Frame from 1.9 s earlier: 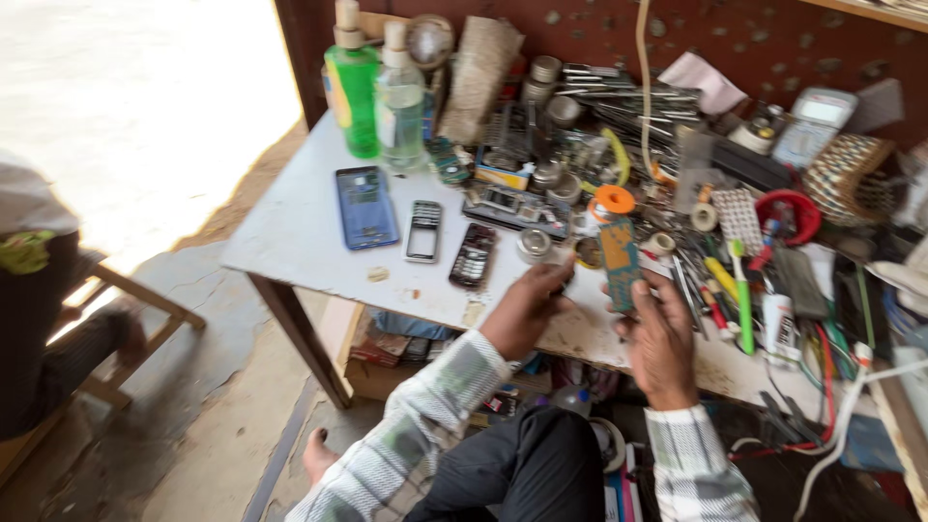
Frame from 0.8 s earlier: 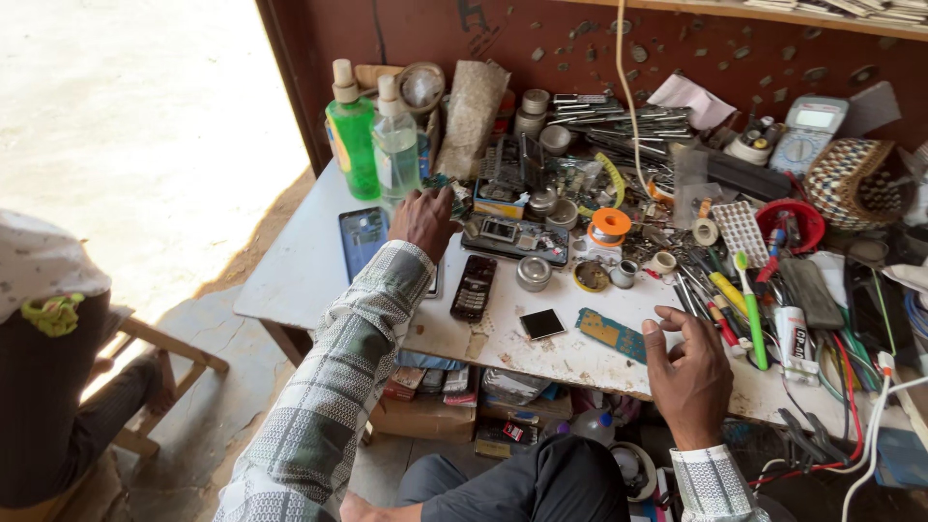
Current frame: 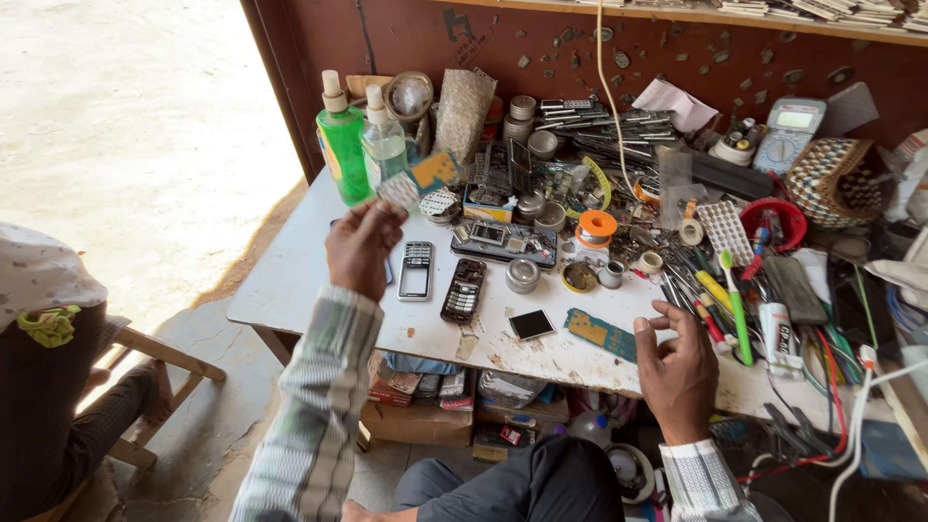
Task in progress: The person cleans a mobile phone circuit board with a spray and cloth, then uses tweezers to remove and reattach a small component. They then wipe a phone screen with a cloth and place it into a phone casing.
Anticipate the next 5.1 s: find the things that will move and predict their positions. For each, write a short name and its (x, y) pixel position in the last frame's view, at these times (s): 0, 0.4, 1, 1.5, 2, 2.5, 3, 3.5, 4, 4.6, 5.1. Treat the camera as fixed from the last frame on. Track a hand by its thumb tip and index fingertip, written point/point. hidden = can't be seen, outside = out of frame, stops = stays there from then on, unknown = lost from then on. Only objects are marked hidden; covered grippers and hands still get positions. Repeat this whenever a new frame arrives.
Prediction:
teal and gold circuit board with white keypad sheet: (419, 180) (567, 337) (536, 398) (517, 429) (504, 412) (504, 377) (503, 370) (523, 356) stops
clear spray bottle: (384, 148) (384, 148) (384, 148) (384, 148) (384, 148) (384, 148) (384, 148) (384, 148) (391, 169) (410, 168) outside
small translucent bottle cap: (374, 97) (374, 97) (374, 97) (374, 97) (374, 97) (374, 97) (374, 97) (374, 97) (374, 99) (403, 92) outside
left hand: (385, 192)/(390, 194) (522, 371)/(522, 365) (541, 417)/(543, 404) (503, 438)/(522, 427) (511, 449)/(508, 410) (506, 420)/(493, 372) (504, 412)/(492, 367) (435, 321)/(420, 301) (408, 78)/(366, 48) (430, 117)/(404, 66) outside
right hand: (637, 321)/(657, 307) (601, 364)/(610, 338) (661, 365)/(666, 347) (725, 374)/(698, 338) (729, 370)/(702, 338) (568, 413)/(592, 367) (520, 414)/(545, 356) (548, 384)/(566, 325) (524, 391)/(566, 318) (539, 380)/(586, 312) outside/(539, 438)

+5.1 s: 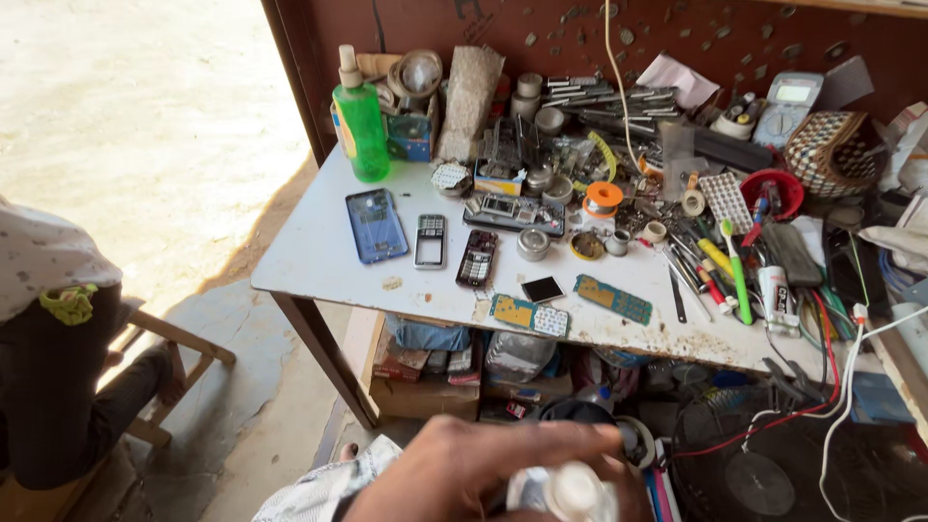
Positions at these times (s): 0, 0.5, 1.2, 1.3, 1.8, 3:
clear spray bottle: (563, 500) (557, 513) (565, 460) (559, 453) (562, 448) (603, 434)
small translucent bottle cap: (576, 489) (562, 468) (403, 282) stops
left hand: (551, 521)/(595, 437) (567, 493)/(583, 462) (413, 304)/(378, 272) (461, 368)/(440, 330) (579, 488)/(522, 418) (508, 346)/(510, 307)
right hand: (533, 481)/(549, 378) outside/(546, 452) (556, 477)/(578, 389) (559, 466)/(576, 383) (591, 406)/(590, 371) (612, 370)/(613, 340)

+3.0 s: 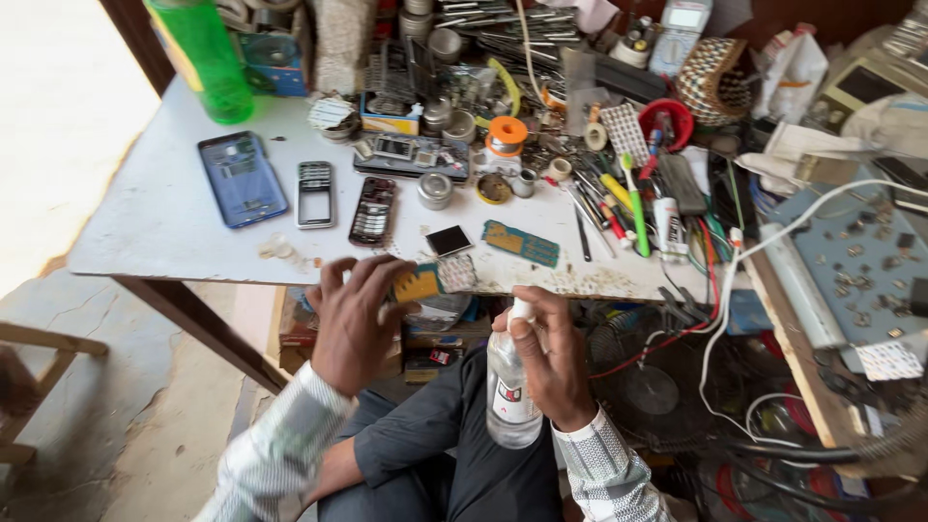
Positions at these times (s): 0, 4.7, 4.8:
teal and gold circuit board with white keypad sheet: (434, 280) (285, 405) (284, 417)
clear spray bottle: (513, 380) (261, 81) (261, 81)
white cloth with blue stripes: (889, 128) (575, 393) (530, 404)
left hand: (410, 307)/(407, 265) (284, 449)/(228, 423) (278, 464)/(218, 439)
right hand: (517, 323)/(518, 290) (724, 440)/(756, 407) (641, 485)/(653, 464)

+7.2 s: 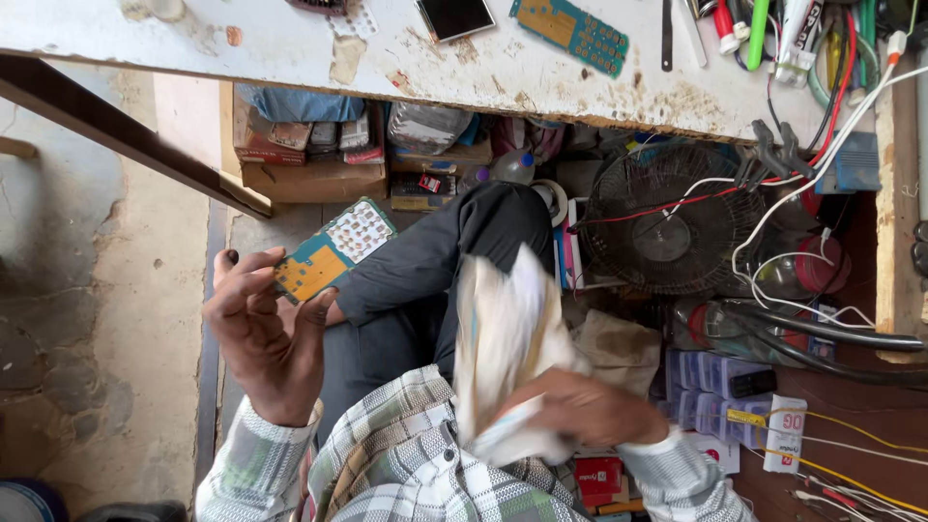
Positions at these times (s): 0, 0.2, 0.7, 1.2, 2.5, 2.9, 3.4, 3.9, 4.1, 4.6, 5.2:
teal and gold circuit board with white keypad sheet: (334, 251) (384, 262) (517, 283) (505, 292) (485, 295) (468, 294) (455, 293) (451, 296) (451, 293) (435, 285) (439, 283)
white cloth with blue stripes: (510, 355) (480, 349) (524, 334) (522, 325) (495, 339) (488, 342) (477, 344) (476, 339) (473, 340) (472, 332) (476, 325)
left hand: (331, 300)/(270, 280) (373, 302)/(326, 279) (489, 308)/(476, 280) (486, 313)/(473, 292) (455, 316)/(438, 276) (434, 312)/(418, 269) (420, 306)/(398, 257) (421, 305)/(399, 254) (423, 306)/(394, 241) (422, 295)/(400, 257) (430, 297)/(393, 248)
right hand: (548, 401)/(514, 398) (515, 402)/(502, 398) (542, 291)/(559, 261) (536, 279)/(543, 271) (501, 302)/(507, 278) (511, 298)/(501, 287) (489, 312)/(486, 286) (476, 319)/(482, 294) (473, 316)/(479, 290) (478, 290)/(471, 290) (467, 287)/(473, 288)

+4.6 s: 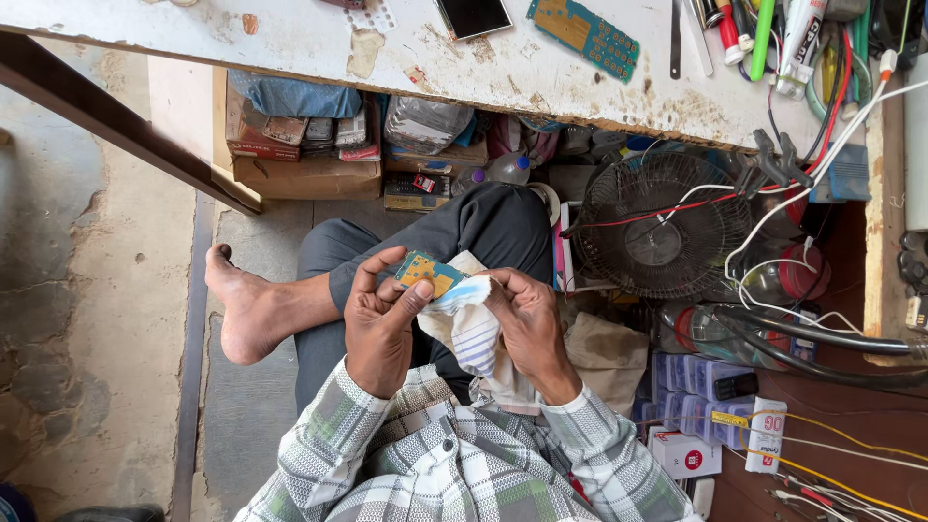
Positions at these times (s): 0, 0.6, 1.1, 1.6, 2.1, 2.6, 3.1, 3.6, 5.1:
teal and gold circuit board with white keypad sheet: (438, 280) (441, 279) (441, 270) (443, 269) (415, 248) (371, 281) (358, 267) (393, 233) (398, 239)
white cloth with blue stripes: (476, 328) (479, 321) (478, 325) (475, 339) (458, 348) outside outside outside hidden
thin black tweezers: (676, 39) (676, 39) (676, 39) (676, 39) (676, 39) (676, 39) (676, 39) (685, 137) (432, 253)
left hand: (425, 290)/(403, 251) (433, 292)/(396, 242) (430, 281)/(387, 235) (427, 275)/(387, 234) (384, 253)/(359, 226) (352, 275)/(343, 247) (368, 293)/(316, 231) (408, 259)/(377, 207) (411, 257)/(380, 214)
right hand: (480, 287)/(473, 286) (469, 283)/(475, 285) (463, 283)/(470, 277) (468, 289)/(474, 276) (480, 346)/(483, 326) outside (606, 152)/(671, 62) (679, 168)/(687, 172) (430, 256)/(426, 237)

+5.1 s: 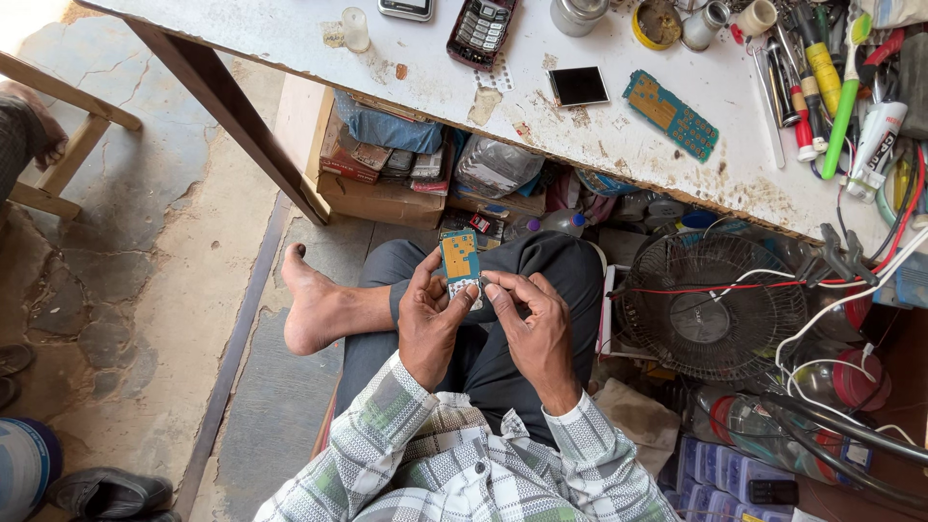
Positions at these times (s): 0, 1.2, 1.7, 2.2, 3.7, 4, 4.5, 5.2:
teal and gold circuit board with white keypad sheet: (461, 270) (458, 270) (457, 272) (460, 274) (490, 287) (468, 276) (453, 272) (457, 280)
thin black tweezers: (494, 287) (489, 286) (486, 288) (486, 291) (507, 306) (515, 294) (493, 294) (487, 296)
left hand: (471, 288)/(449, 245) (464, 292)/(417, 235) (462, 295)/(410, 232) (462, 295)/(408, 231) (475, 316)/(435, 250) (469, 303)/(420, 235) (464, 290)/(428, 242) (467, 297)/(419, 233)
right hand: (490, 290)/(489, 273) (485, 290)/(482, 278) (483, 293)/(482, 279) (483, 297)/(482, 283) (494, 313)/(510, 307) (506, 297)/(515, 288) (492, 304)/(493, 292) (485, 305)/(493, 295)

